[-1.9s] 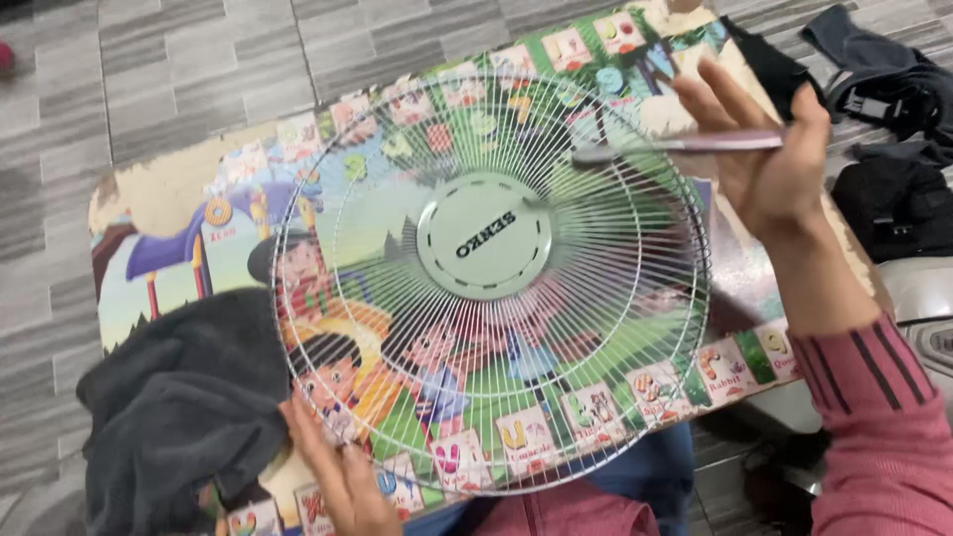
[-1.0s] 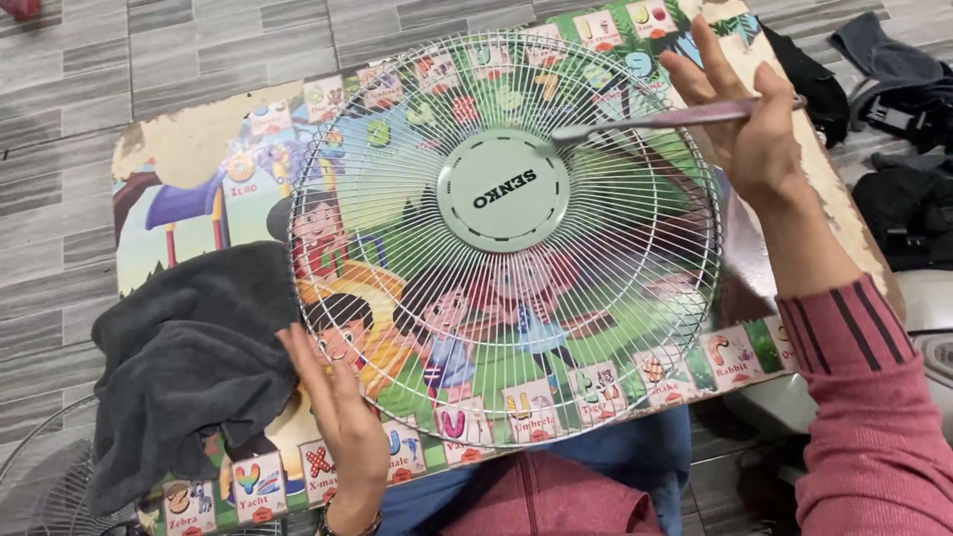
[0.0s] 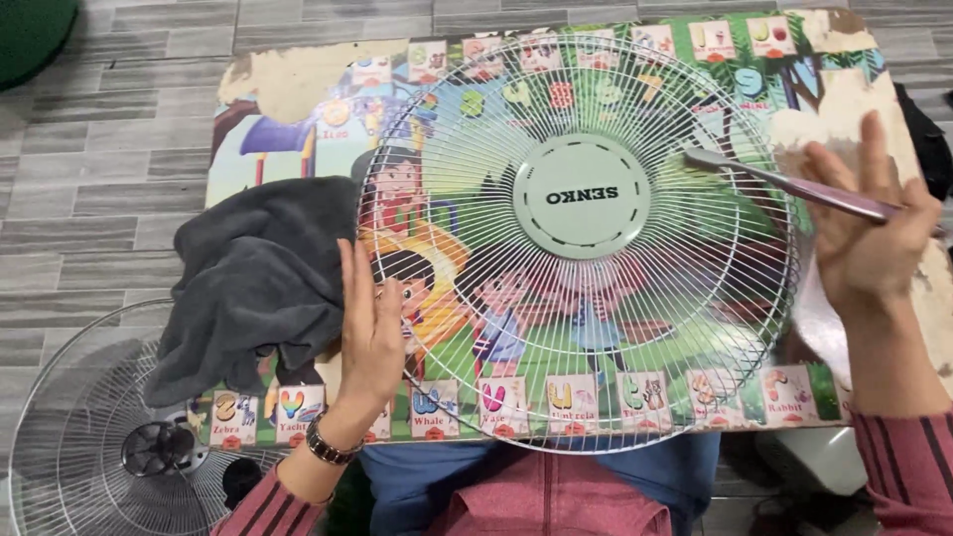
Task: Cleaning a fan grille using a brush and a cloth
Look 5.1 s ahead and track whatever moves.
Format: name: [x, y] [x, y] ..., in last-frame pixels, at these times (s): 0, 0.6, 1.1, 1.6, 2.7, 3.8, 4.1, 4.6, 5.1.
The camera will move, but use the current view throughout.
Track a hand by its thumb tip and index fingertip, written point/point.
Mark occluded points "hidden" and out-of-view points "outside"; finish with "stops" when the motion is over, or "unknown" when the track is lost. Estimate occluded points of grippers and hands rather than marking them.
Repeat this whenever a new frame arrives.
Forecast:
wire fan grille with SENKO hub: [581, 201] [587, 178] [591, 182] [585, 187] [590, 174] [587, 178] [582, 181] [579, 186] [582, 177]
pink and grey toothbrush: [801, 188] [754, 287] [763, 327] [743, 323] [759, 298] [761, 281] [783, 269] [778, 276] [711, 282]
left hand: [389, 286]/[359, 243] [548, 241]/[528, 156] [594, 257]/[576, 173] [594, 264]/[570, 178] [591, 246]/[573, 167] [592, 257]/[569, 173] [588, 264]/[566, 176] [588, 264]/[567, 182] [587, 254]/[566, 177]
right hand: [915, 176]/[869, 110] [773, 327]/[762, 309] [770, 370]/[756, 343] [751, 356]/[740, 350] [769, 323]/[756, 310] [770, 300]/[750, 289] [782, 300]/[775, 271] [784, 303]/[769, 280] [726, 300]/[716, 294]

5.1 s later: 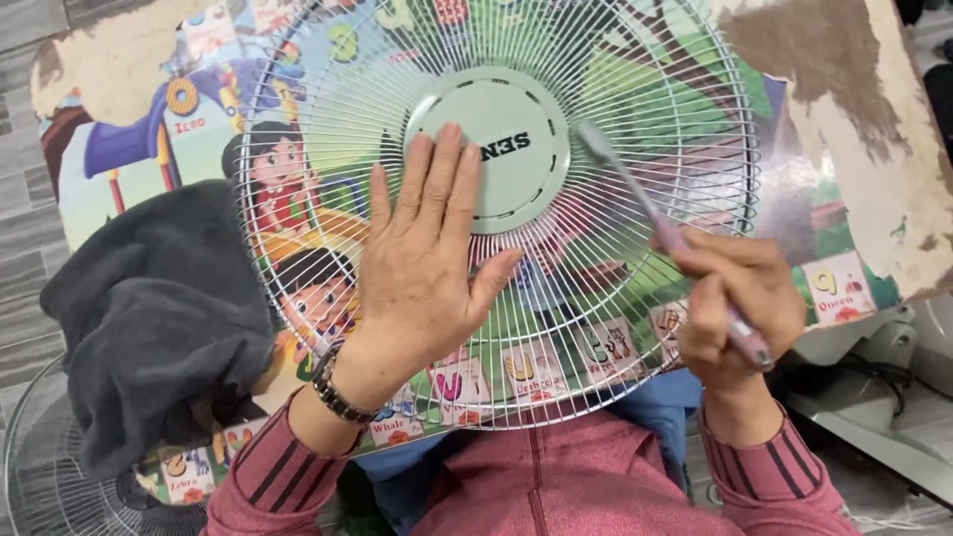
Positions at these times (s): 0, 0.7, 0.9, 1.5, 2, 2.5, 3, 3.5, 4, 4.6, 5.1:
pink and grey toothbrush: [672, 241] [634, 213] [703, 148] [646, 163] [646, 86] [606, 101] [566, 162] [525, 136] [522, 165] [492, 139] [468, 106]
right hand: [692, 261]/[678, 258] [637, 246]/[631, 234] [720, 172]/[697, 162] [670, 189]/[643, 185] [657, 102]/[636, 105] [635, 115]/[615, 124] [573, 201]/[554, 175] [533, 176]/[517, 145] [522, 214]/[519, 176] [487, 185]/[488, 148] [460, 140]/[461, 117]

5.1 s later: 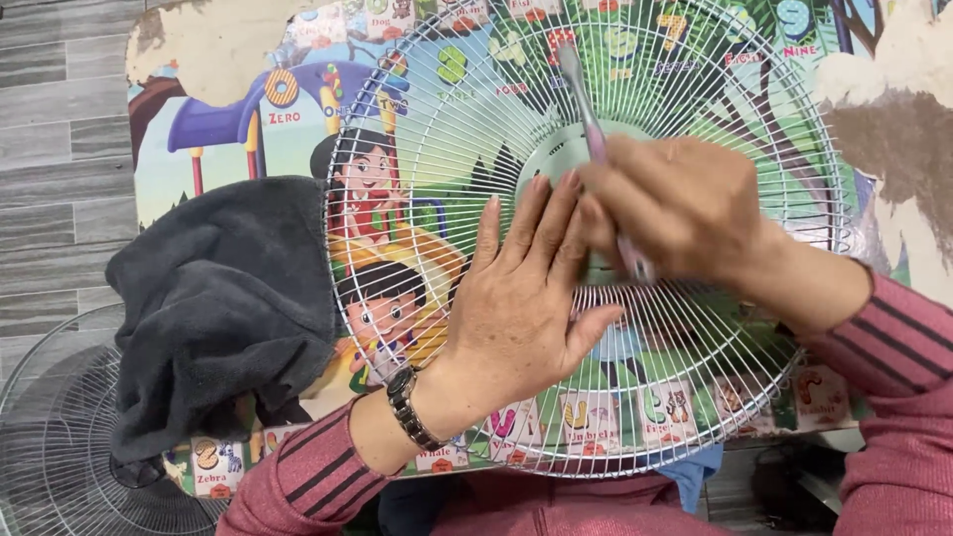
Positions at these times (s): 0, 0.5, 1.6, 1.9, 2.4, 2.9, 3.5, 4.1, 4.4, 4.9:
pink and grey toothbrush: [600, 156] [568, 141] [612, 215] [602, 177] [606, 207] [624, 220] [553, 185] [631, 221] [568, 206] [585, 204]
left hand: [620, 304]/[584, 196] [624, 305]/[583, 199] [615, 301]/[582, 195] [619, 302]/[580, 194] [618, 299]/[578, 198] [611, 291]/[582, 207] [607, 294]/[577, 226] [597, 291]/[572, 209] [598, 300]/[573, 234] [597, 295]/[570, 217]
right hand: [587, 188]/[585, 163] [562, 166]/[566, 151] [612, 259]/[602, 241] [610, 196]/[596, 192] [608, 232]/[609, 234] [635, 246]/[619, 248] [569, 229]/[555, 213] [661, 228]/[655, 252] [589, 227]/[569, 231] [611, 218]/[592, 223]

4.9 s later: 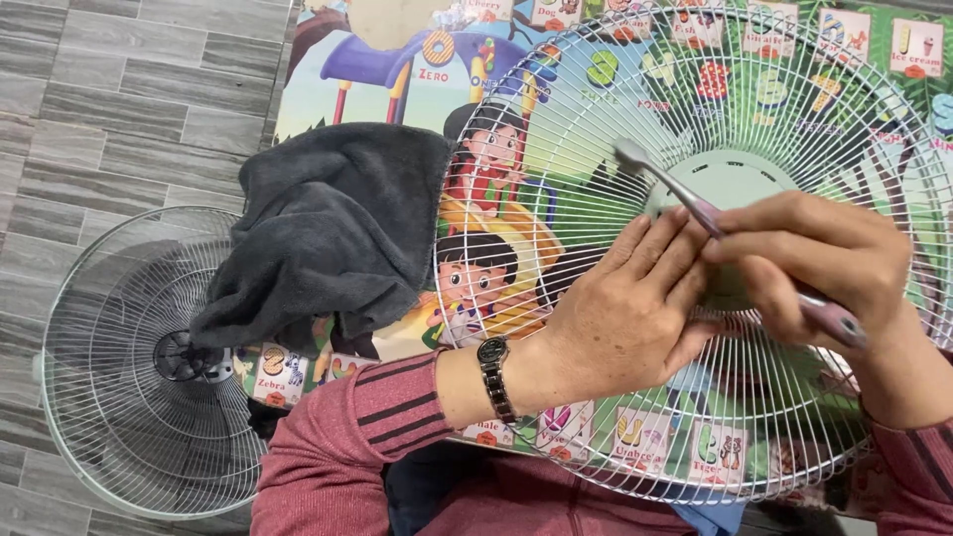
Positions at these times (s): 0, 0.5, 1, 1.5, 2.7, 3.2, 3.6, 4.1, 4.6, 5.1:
wire fan grille with SENKO hub: [724, 232] [728, 232] [730, 232] [729, 233] [732, 230] [744, 232] [738, 237] [743, 233] [743, 233] [802, 256]
pink and grey toothbrush: [722, 234] [704, 212] [773, 259] [778, 260] [790, 281] [818, 269] [786, 248] [809, 235] [907, 266] [916, 224]
dark grey cloth: [331, 235] [331, 235] [331, 235] [331, 235] [331, 235] [331, 235] [331, 235] [331, 235] [305, 207] [709, 192]
left hand: [715, 322]/[709, 241] [719, 324]/[711, 246] [720, 322]/[716, 236] [719, 322]/[716, 236] [721, 319]/[712, 253] [715, 315]/[719, 286] [713, 317]/[718, 290] [563, 276]/[574, 214] [312, 186]/[279, 195] [794, 269]/[811, 262]
right hand: [746, 254]/[723, 254] [723, 246]/[705, 237] [799, 269]/[771, 275] [806, 258]/[775, 274] [819, 302]/[770, 290] [853, 269]/[812, 288] [818, 248]/[784, 269] [855, 244]/[805, 249] outside/[920, 284] [859, 257]/[874, 228]

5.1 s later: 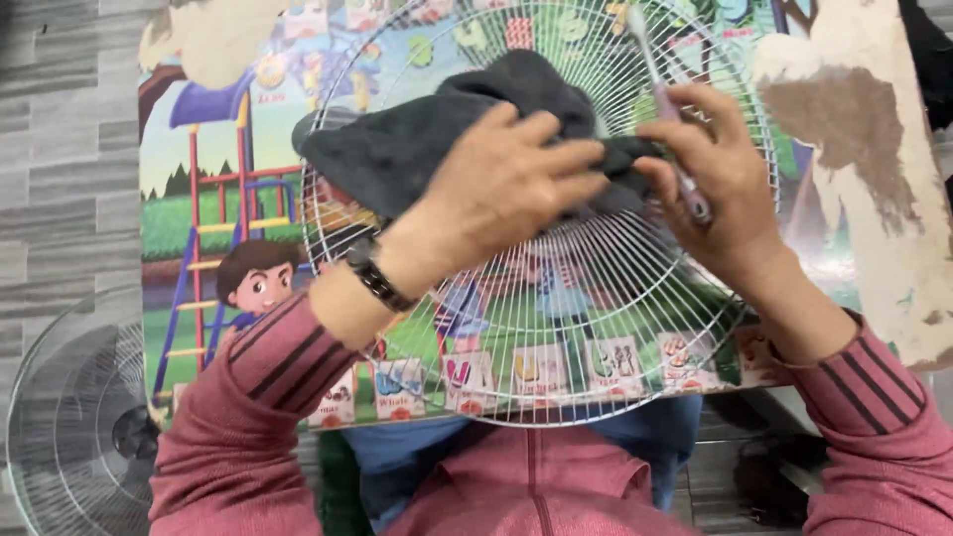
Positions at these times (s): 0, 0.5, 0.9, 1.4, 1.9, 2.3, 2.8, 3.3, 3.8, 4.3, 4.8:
wire fan grille with SENKO hub: [543, 167] [531, 160] [526, 161] [536, 166] [538, 170] [546, 161] [514, 165] [507, 170] [505, 170] [513, 174] [517, 174]
pink and grey toothbrush: [667, 112] [661, 117] [658, 116] [666, 124] [660, 118] [668, 120] [659, 118] [658, 118] [661, 121] [657, 129] [662, 131]
dark grey cloth: [462, 137] [441, 107] [442, 190] [400, 145] [452, 116] [455, 198] [379, 132] [177, 239] [196, 262] stops
left hand: [579, 183]/[594, 172] [536, 114]/[537, 117] [552, 217]/[539, 220] [466, 160]/[485, 150] [539, 117]/[546, 118] [552, 230]/[548, 224] [448, 143]/[464, 129] [213, 198]/[209, 182] [380, 200]/[382, 209] [541, 275]/[510, 165] [540, 294]/[518, 190]
right hand: [637, 156]/[642, 127] [639, 153]/[639, 139] [637, 151]/[633, 137] [644, 151]/[641, 144] [643, 152]/[638, 150] [650, 152]/[645, 147] [653, 150]/[639, 139] [656, 146]/[643, 139] [656, 155]/[643, 145] [644, 169]/[635, 153] [646, 175]/[638, 159]

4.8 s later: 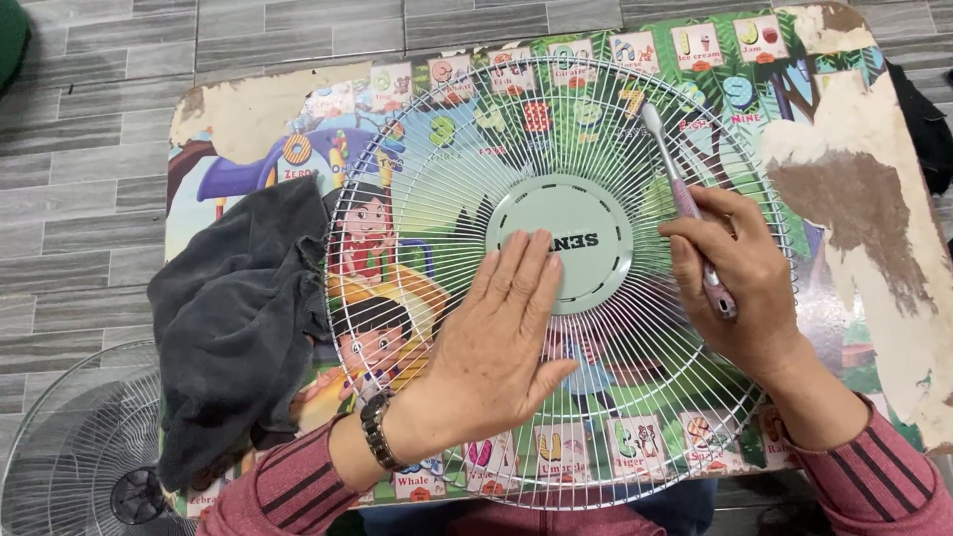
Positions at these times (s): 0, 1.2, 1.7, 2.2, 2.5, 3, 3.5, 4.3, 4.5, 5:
wire fan grille with SENKO hub: [560, 247] [538, 247] [528, 236] [503, 241] [520, 240] [529, 243] stops
pink and grey toothbrush: [686, 205] [633, 268] [523, 274] [573, 258] [607, 238] [626, 317] [472, 258] [577, 258] [569, 236] [601, 253]
left hand: [574, 356]/[553, 256] [548, 430]/[558, 332] [536, 404]/[528, 345] [541, 395]/[536, 342] [566, 394]/[557, 321] [535, 407]/[543, 325] [540, 405]/[545, 329] stops
right hand: [673, 244]/[665, 229] [688, 300]/[648, 295] [550, 313]/[524, 296] [617, 281]/[597, 279] [630, 259]/[620, 276] [663, 366]/[637, 346] [498, 291]/[468, 273] [604, 269]/[581, 275] [584, 244]/[562, 246] [622, 242]/[605, 262]

